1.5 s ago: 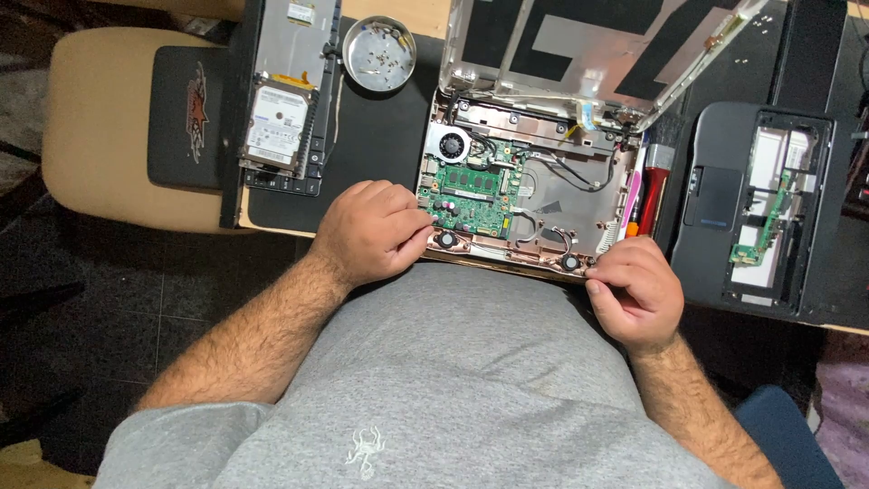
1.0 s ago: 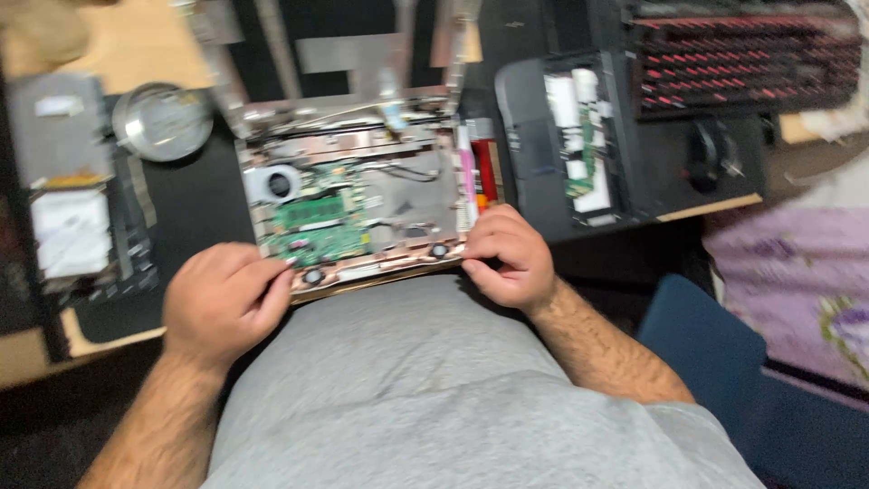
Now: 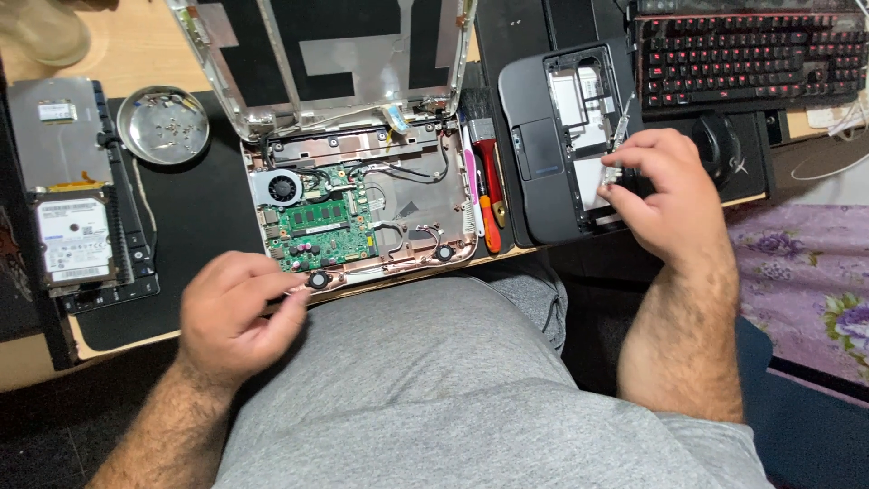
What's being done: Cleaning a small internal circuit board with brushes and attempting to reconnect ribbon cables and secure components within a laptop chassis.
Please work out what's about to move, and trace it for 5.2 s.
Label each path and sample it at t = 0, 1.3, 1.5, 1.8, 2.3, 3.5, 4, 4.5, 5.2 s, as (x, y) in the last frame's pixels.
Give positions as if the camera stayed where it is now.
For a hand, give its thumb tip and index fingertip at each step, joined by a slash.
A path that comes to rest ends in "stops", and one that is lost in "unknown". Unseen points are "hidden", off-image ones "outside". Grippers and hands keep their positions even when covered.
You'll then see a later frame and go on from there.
small green L-shaped circuit board: (618, 140) (380, 305) (379, 308) (380, 304) (374, 309) (385, 316) (390, 321) (380, 320) (379, 320)
pink and white toothbrush: (472, 179) (469, 164) (469, 161) (471, 160) (471, 137) (456, 253) (439, 275) (454, 257) (448, 266)
left hand: (306, 288)/(301, 282) (381, 325)/(395, 285) (383, 329)/(394, 290) (383, 327)/(393, 289) (373, 317)/(388, 287) (385, 326)/(402, 280) (384, 322)/(404, 280) (375, 324)/(395, 283) (376, 327)/(398, 291)
right hand: (602, 190)/(604, 162) (474, 192)/(469, 171) (471, 193)/(466, 169) (469, 176)/(472, 157) (472, 172)/(469, 157) (465, 261)/(450, 255) (447, 282)/(431, 277) (462, 263)/(447, 259) (451, 269)/(442, 269)

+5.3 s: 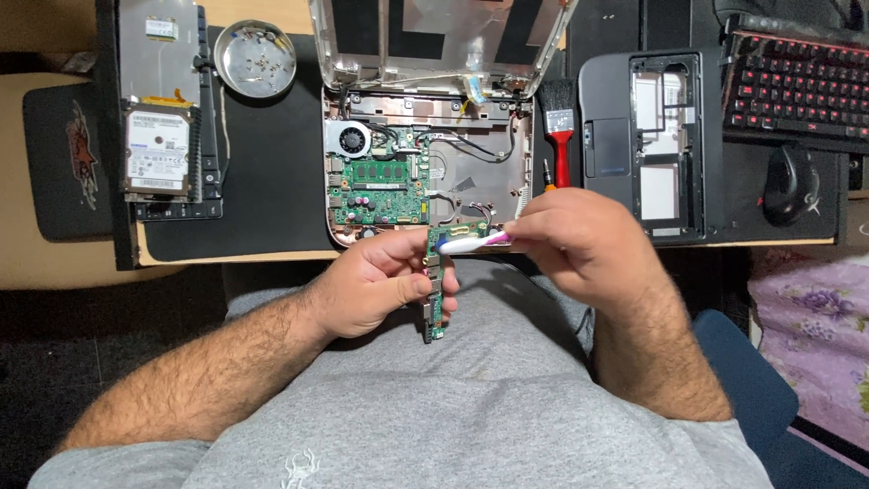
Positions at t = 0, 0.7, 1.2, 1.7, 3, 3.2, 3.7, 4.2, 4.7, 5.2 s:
small green L-shaped circuit board: (434, 276) (438, 280) (430, 279) (428, 277) (404, 238) (418, 234) (398, 235) (394, 235) (385, 223) (403, 222)
pink and white toothbrush: (508, 238) (484, 246) (527, 209) (563, 201) (475, 265) (464, 260) (466, 259) (473, 259) (503, 253) (497, 253)
left hand: (432, 282)/(458, 252) (434, 283)/(458, 246) (426, 287)/(449, 246) (421, 284)/(446, 251) (410, 255)/(403, 209) (428, 264)/(421, 222) (422, 254)/(411, 221) (410, 250)/(395, 220) (397, 236)/(378, 211) (419, 235)/(401, 212)
right hand: (511, 234)/(502, 234) (493, 242)/(490, 242) (536, 211)/(528, 208) (561, 206)/(556, 192) (477, 275)/(475, 261) (466, 268)/(464, 257) (468, 268)/(472, 260) (473, 267)/(480, 262) (502, 258)/(510, 255) (494, 257)/(503, 259)

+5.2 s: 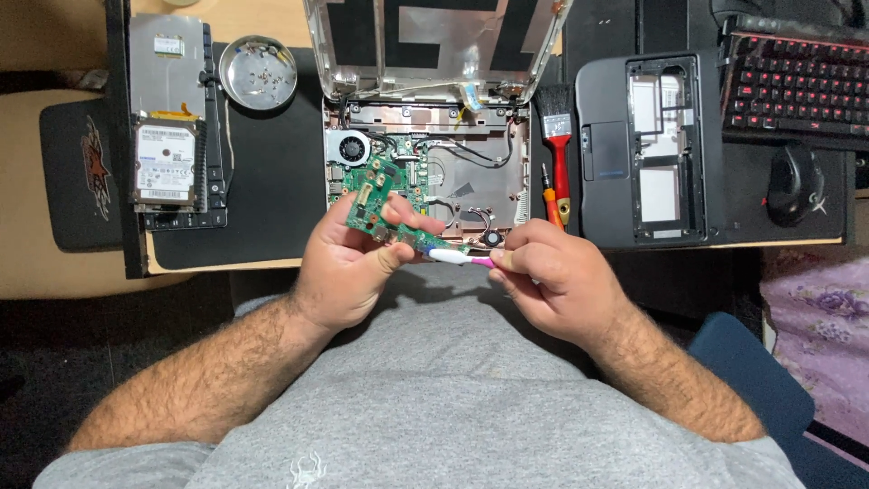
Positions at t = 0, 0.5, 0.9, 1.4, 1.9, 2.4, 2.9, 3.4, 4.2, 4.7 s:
small green L-shaped circuit board: (398, 232) (392, 232) (406, 241) (399, 240) (380, 222) (392, 209) (413, 215) (422, 268) (451, 301) (443, 301)
pink and white toothbrush: (492, 262) (514, 256) (502, 264) (506, 251) (497, 270) (487, 259) (533, 262) (504, 247) (484, 257) (480, 278)
left hand: (414, 245)/(397, 223) (404, 242)/(386, 219) (422, 255)/(407, 231) (411, 251)/(398, 227) (404, 236)/(381, 216) (414, 226)/(390, 203) (409, 214)/(406, 172) (417, 263)/(427, 191) (450, 290)/(475, 240) (441, 290)/(465, 242)
right hand: (489, 266)/(498, 267) (515, 260)/(520, 261) (501, 267)/(511, 271) (506, 259)/(514, 259) (501, 281)/(496, 270) (494, 263)/(493, 259) (524, 268)/(519, 253) (502, 256)/(497, 240) (488, 262)/(487, 256) (486, 278)/(493, 277)

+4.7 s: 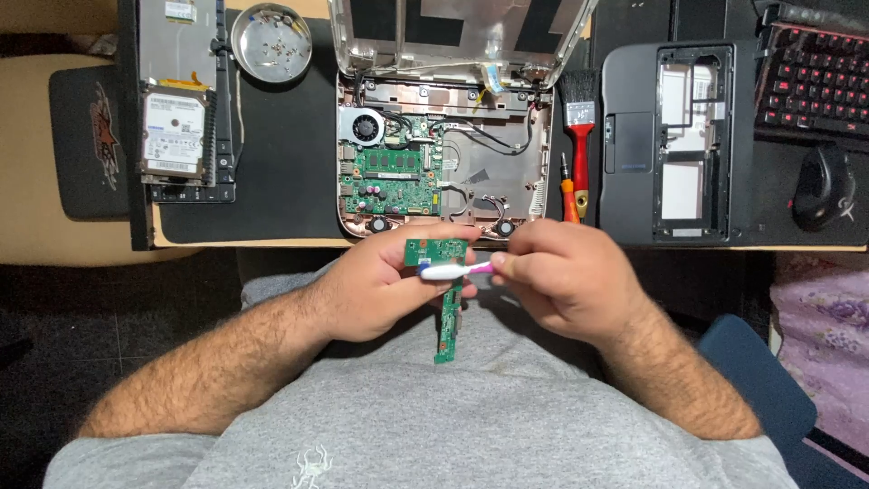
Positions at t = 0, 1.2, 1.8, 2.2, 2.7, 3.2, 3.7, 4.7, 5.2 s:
small green L-shaped circuit board: (452, 291) (437, 288) (434, 290) (430, 293) (437, 283) (435, 282) (431, 267) (430, 264) (441, 277)
pink and white toothbrush: (492, 268) (494, 301) (476, 302) (475, 262) (466, 298) (471, 291) (469, 298) (496, 270) (660, 144)
left hand: (451, 279)/(478, 230) (438, 274)/(454, 231) (446, 276)/(465, 240) (444, 275)/(469, 250) (444, 254)/(464, 229) (443, 245)/(462, 214) (433, 236)/(448, 209) (429, 233)/(442, 202) (440, 270)/(470, 218)
right hand: (498, 268)/(505, 268) (500, 311)/(502, 303) (491, 306)/(497, 299) (498, 256)/(497, 250) (480, 273)/(471, 281) (497, 244)/(491, 245) (483, 273)/(479, 278) (489, 272)/(487, 261) (668, 166)/(667, 151)

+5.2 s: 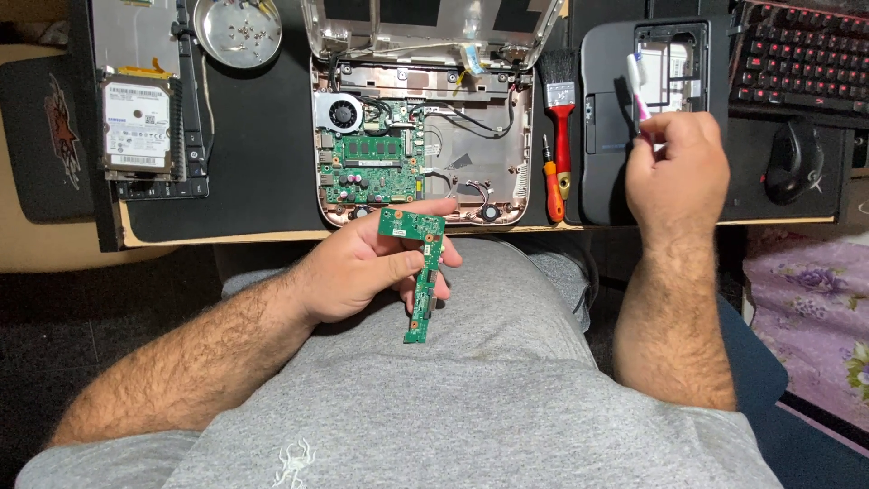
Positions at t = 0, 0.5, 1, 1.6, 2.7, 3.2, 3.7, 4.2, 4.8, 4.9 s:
small green L-shaped circuit board: (428, 266) (424, 267) (423, 257) (415, 247) (407, 258) (394, 247) (386, 247) (381, 234) stops
pink and white toothbrush: (645, 121) (612, 120) (602, 131) stops
red-handled paintbrush: (561, 120) (561, 120) (558, 117) (628, 114) (469, 340) (449, 349) (457, 282) (431, 360) (450, 298) (432, 373)
left hand: (426, 258)/(454, 205) (409, 287)/(449, 235) (409, 284)/(436, 206) (409, 239)/(424, 187) (405, 235)/(424, 198) (396, 213)/(409, 186) (385, 204)/(399, 179) (374, 199)/(388, 178) stops
right hand: (648, 145)/(646, 131) (612, 136)/(625, 121) (550, 139)/(553, 122) (615, 168)/(620, 133) (492, 344)/(482, 337) (474, 356)/(464, 346) (481, 291)/(468, 277) (454, 372)/(451, 362) (467, 319)/(477, 312) (449, 381)/(441, 370)

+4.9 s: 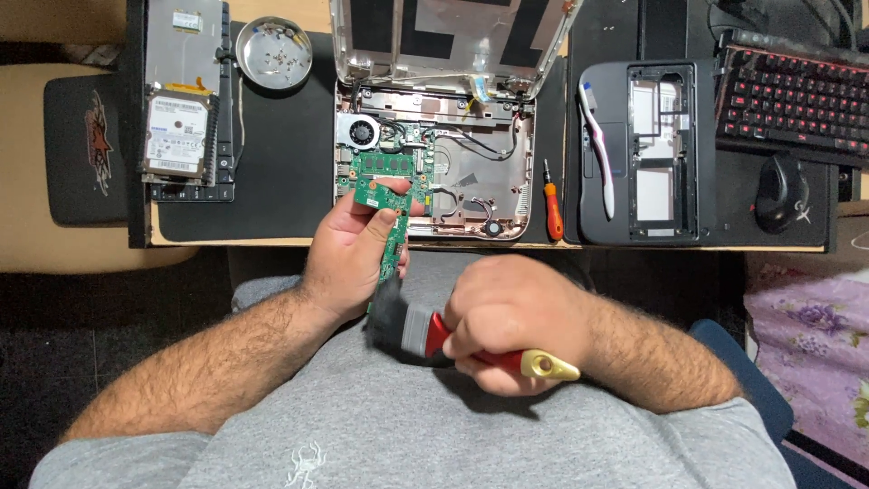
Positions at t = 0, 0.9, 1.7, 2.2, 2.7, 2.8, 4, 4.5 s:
small green L-shaped circuit board: (395, 240) (390, 276) (397, 289) (412, 289) (433, 248) (436, 244) (440, 287) (438, 276)
red-handled paintbrush: (445, 338) (497, 254) (511, 285) (541, 217) (499, 214) (509, 202) (513, 269) (494, 262)
left hand: (392, 205)/(403, 187) (412, 239)/(426, 244) (429, 254)/(457, 248) (433, 255)/(450, 249) (420, 229)/(420, 214) (430, 263)/(432, 216) (426, 279)/(456, 230) (409, 258)/(433, 218)
right hand: (455, 368)/(448, 359) (502, 280)/(494, 272) (521, 301)/(518, 309) (534, 250)/(521, 257) (486, 265)/(494, 244) (494, 255)/(509, 235) (543, 288)/(527, 274) (524, 282)/(508, 268)

